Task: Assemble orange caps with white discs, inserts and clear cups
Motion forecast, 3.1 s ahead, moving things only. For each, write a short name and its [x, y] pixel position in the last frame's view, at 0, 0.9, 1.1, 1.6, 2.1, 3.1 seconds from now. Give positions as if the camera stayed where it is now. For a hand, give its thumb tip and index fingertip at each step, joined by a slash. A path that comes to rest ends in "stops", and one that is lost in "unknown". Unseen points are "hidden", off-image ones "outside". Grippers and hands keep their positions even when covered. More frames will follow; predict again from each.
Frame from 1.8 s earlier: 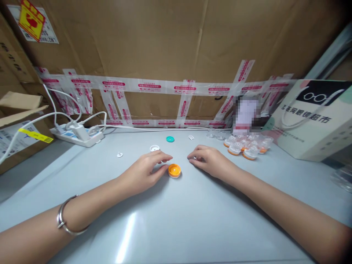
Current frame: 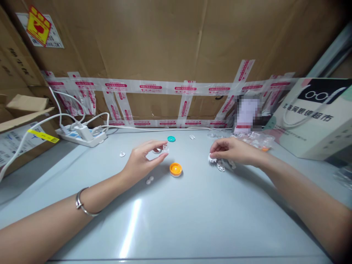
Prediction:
small white plastic insert: [166, 148] [166, 148] [168, 150] [165, 147] [167, 151] [180, 155]
white perforated disc: [221, 167] [227, 163] [220, 164] [215, 161] [186, 155] hidden
left hand: [165, 154]/[168, 144] [165, 156]/[169, 142] [166, 156]/[170, 143] [164, 154]/[167, 142] [167, 157]/[171, 146] [170, 160]/[183, 154]
right hand: [209, 157]/[212, 156] [219, 159]/[221, 160] [218, 157]/[220, 158] [219, 165]/[218, 165] [185, 154]/[182, 157] [179, 158]/[174, 155]

